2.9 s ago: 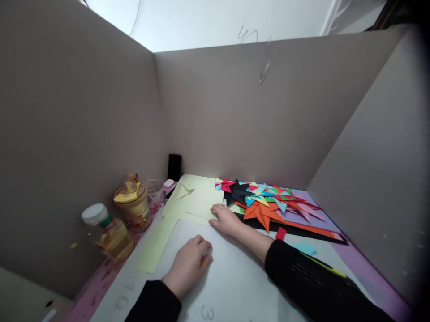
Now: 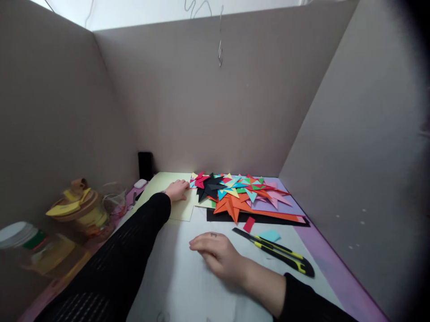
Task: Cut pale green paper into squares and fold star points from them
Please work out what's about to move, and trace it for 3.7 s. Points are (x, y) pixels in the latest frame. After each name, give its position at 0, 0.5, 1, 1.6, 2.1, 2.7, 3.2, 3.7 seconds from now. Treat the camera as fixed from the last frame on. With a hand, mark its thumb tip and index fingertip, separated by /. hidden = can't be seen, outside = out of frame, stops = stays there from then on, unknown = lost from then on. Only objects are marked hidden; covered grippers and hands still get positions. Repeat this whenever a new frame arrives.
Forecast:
pale green paper square: (183, 206) (183, 206) (180, 171) (197, 248) (202, 246) (202, 244) (189, 234) (116, 216)
lilac paper square: hidden hidden hidden hidden hidden hidden (198, 265) (198, 211)
left hand: (186, 199)/(188, 189) (185, 199)/(189, 190) (165, 164)/(163, 162) (173, 243)/(175, 233) (178, 248)/(182, 240) (179, 247)/(177, 240) (172, 236)/(169, 237) (117, 232)/(115, 230)
right hand: (202, 252)/(188, 254) (202, 256)/(189, 254) (207, 230)/(203, 221) (217, 250)/(217, 240) (220, 248)/(219, 240) (220, 246)/(219, 239) (219, 244)/(220, 235) (209, 218)/(213, 212)

